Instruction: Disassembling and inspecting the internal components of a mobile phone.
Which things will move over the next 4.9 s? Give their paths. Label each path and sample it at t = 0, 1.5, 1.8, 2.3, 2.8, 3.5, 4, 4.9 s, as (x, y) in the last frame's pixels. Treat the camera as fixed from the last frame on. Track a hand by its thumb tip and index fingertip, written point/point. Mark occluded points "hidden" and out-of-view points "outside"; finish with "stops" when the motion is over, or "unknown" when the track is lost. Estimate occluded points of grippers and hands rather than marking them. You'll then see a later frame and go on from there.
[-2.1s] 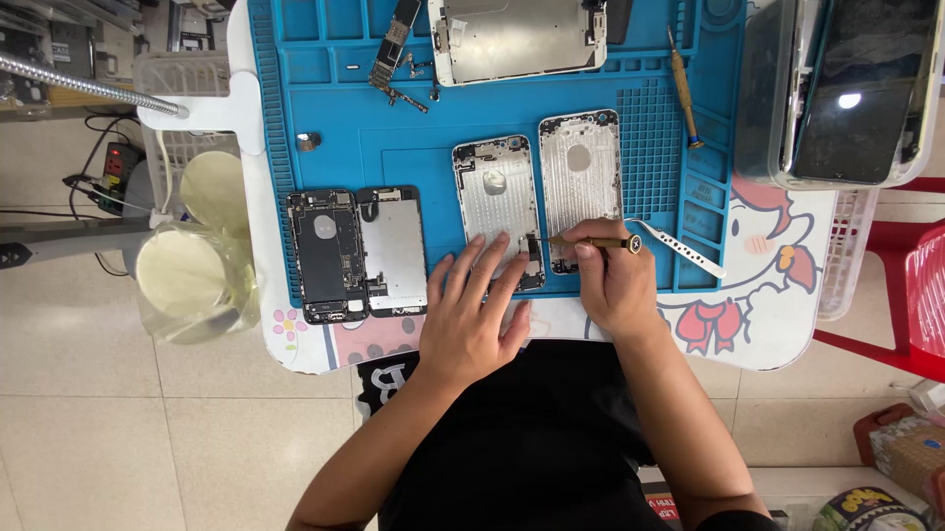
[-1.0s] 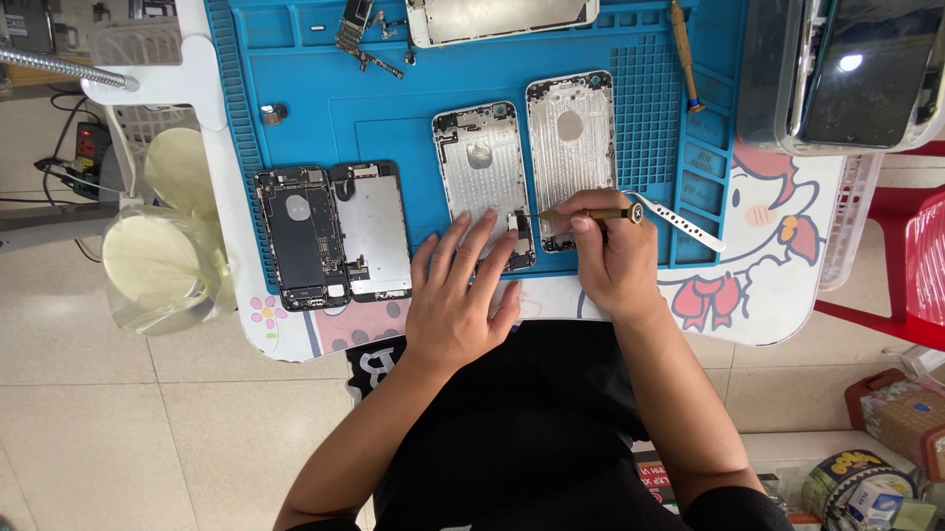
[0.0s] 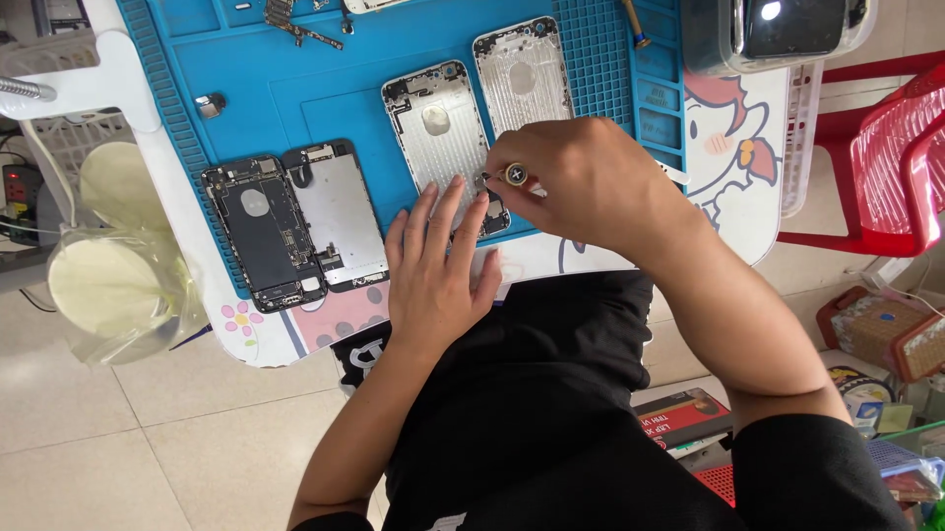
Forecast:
gold precision screwdriver: (505, 176) hidden hidden hidden (573, 133) (565, 147) (556, 153) (537, 162)
right hand: (497, 186)/(504, 173) (513, 164)/(491, 137) (527, 160)/(502, 139) (532, 149)/(550, 146) (570, 125)/(577, 124) (579, 140)/(586, 143) (580, 134)/(572, 148) (519, 170)/(548, 159)

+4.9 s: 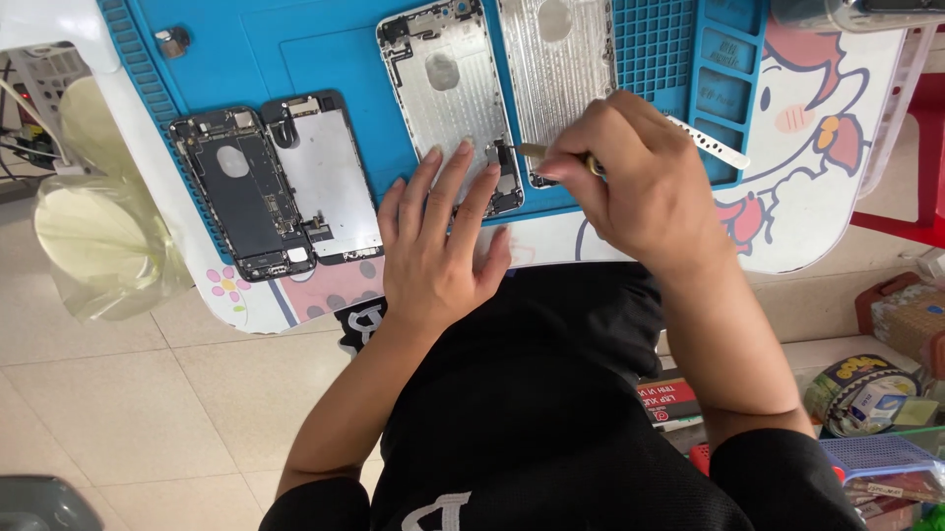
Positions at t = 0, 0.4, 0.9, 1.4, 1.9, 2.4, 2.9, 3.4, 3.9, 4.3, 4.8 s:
gold precision screwdriver: (558, 155) hidden hidden hidden hidden (576, 127) (598, 122) (572, 126) stops
right hand: (534, 163)/(573, 151) (506, 156)/(542, 147) (517, 162)/(504, 154) (514, 155)/(516, 132) (508, 172)/(517, 135) (575, 142)/(572, 123) (588, 120)/(588, 116) (559, 118)/(559, 125) (560, 123)/(563, 133) (551, 121)/(562, 125) (559, 123)/(561, 126)

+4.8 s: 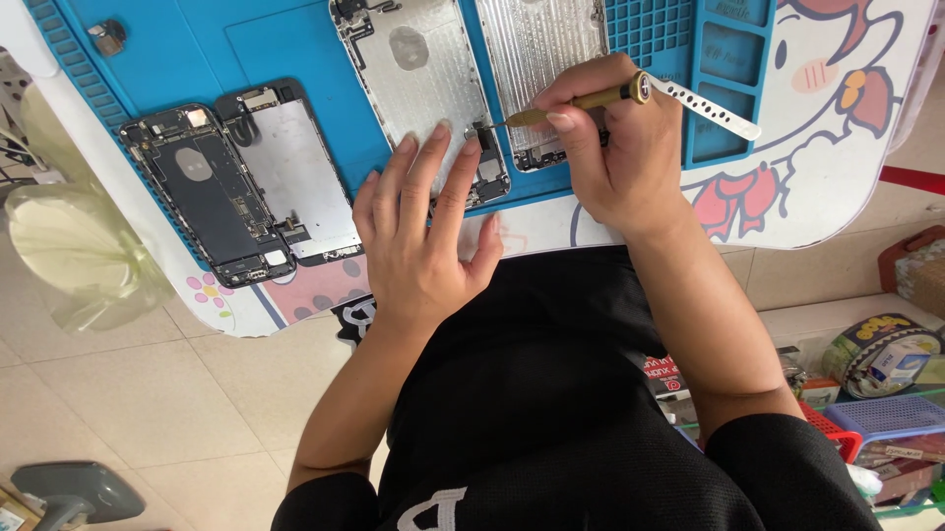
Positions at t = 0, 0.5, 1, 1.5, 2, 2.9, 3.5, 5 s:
gold precision screwdriver: (574, 106) (540, 158) hidden hidden hidden (585, 143) (553, 146) (549, 147)
right hand: (555, 102)/(558, 105) (509, 157)/(517, 150) (472, 142)/(513, 126) (499, 140)/(482, 137) (484, 143)/(513, 131) (570, 144)/(562, 131) (522, 143)/(525, 140) (520, 145)/(525, 146)

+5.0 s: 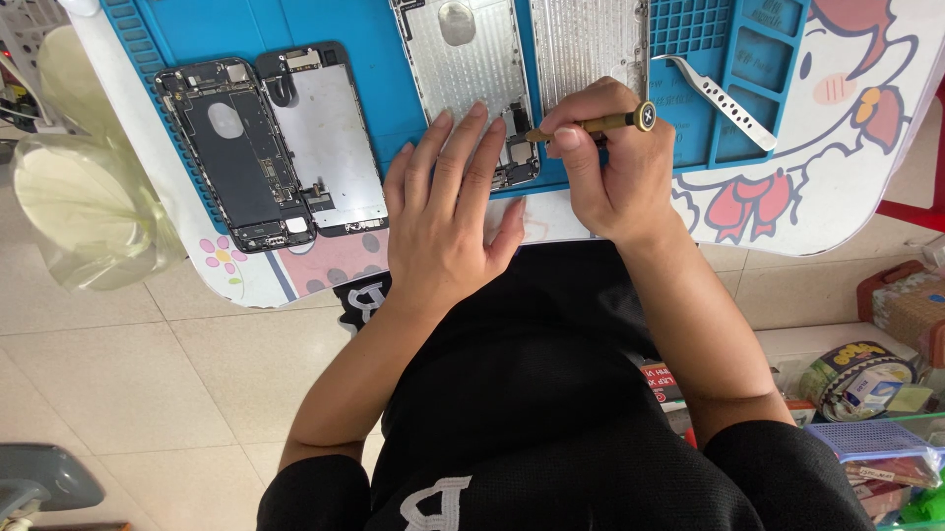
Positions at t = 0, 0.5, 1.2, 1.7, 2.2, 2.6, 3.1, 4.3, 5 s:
gold precision screwdriver: (585, 127) (585, 126) (587, 126) (567, 153) (523, 147) hidden hidden hidden (586, 135)
left hand: (524, 203)/(496, 124) (522, 204)/(496, 126) (523, 205)/(495, 127) (520, 204)/(494, 128) (510, 206)/(485, 127) (508, 206)/(484, 129) (511, 207)/(486, 139) (505, 187)/(495, 142) (503, 183)/(506, 123)
right hand: (559, 122)/(560, 125) (559, 120)/(560, 122) (558, 121)/(559, 125) (527, 146)/(529, 142) (512, 158)/(525, 114) (505, 154)/(519, 137) (503, 153)/(551, 136) (539, 137)/(523, 121) (580, 139)/(578, 133)

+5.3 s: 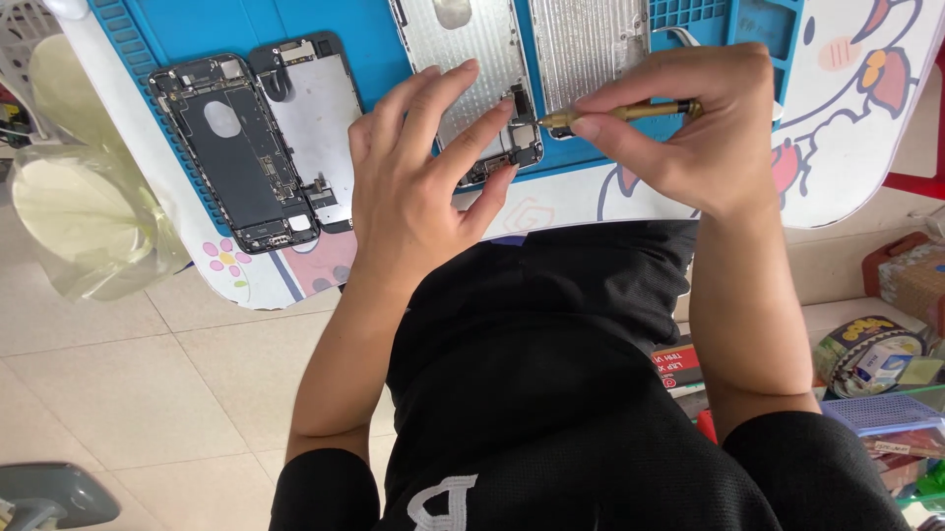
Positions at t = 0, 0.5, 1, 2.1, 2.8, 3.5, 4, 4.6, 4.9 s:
gold precision screwdriver: (613, 114) (599, 128) (601, 130) (604, 133) (607, 111) (607, 104) (608, 109) (628, 107) (685, 108)
left hand: (510, 173)/(507, 110) (510, 170)/(505, 96) (510, 171)/(495, 95) (508, 171)/(496, 96) (513, 169)/(505, 103) (513, 167)/(510, 107) (511, 167)/(512, 107) (511, 168)/(512, 108) (507, 158)/(499, 100)
right hand: (583, 119)/(591, 101) (567, 126)/(578, 114) (570, 127)/(581, 115) (578, 134)/(590, 127) (586, 104)/(598, 101) (586, 96)/(601, 92) (596, 108)/(599, 103) (614, 98)/(630, 93) (683, 95)/(690, 97)

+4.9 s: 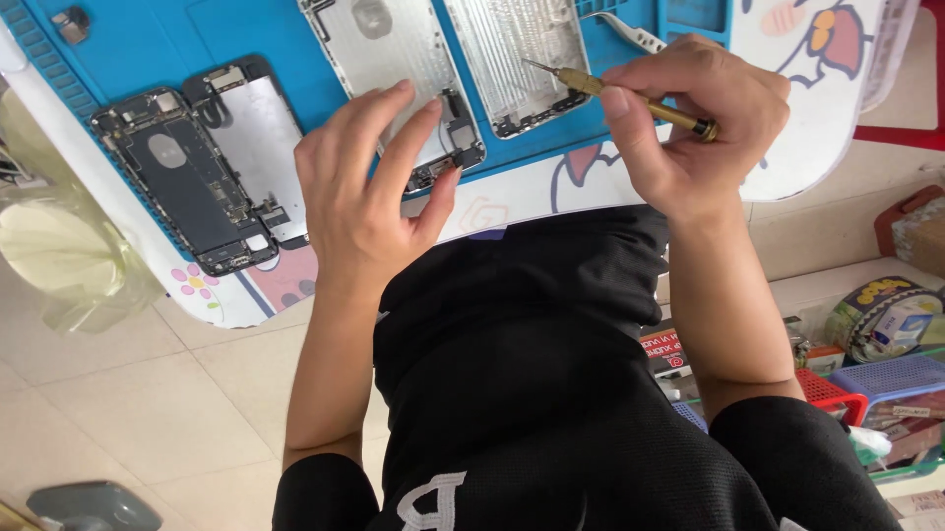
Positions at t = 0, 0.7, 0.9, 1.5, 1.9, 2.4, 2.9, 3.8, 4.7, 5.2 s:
gold precision screwdriver: (623, 97) (689, 116) (690, 116) (712, 99) (705, 101) (529, 122) (513, 120) (509, 129) hidden hidden
left hand: (455, 166)/(432, 110) (609, 159)/(616, 86) (625, 156)/(631, 70) (625, 157)/(631, 75) (613, 168)/(627, 98) (485, 186)/(413, 100) (479, 186)/(424, 107) (480, 185)/(427, 109) (472, 189)/(429, 156) (474, 190)/(426, 120)
right hand: (619, 85)/(628, 85) (681, 99)/(691, 99) (681, 100)/(692, 100) (711, 84)/(716, 92) (698, 93)/(709, 88) (518, 118)/(514, 115) (496, 115)/(498, 114) (483, 124)/(494, 118) (412, 150)/(412, 132) (416, 145)/(409, 119)

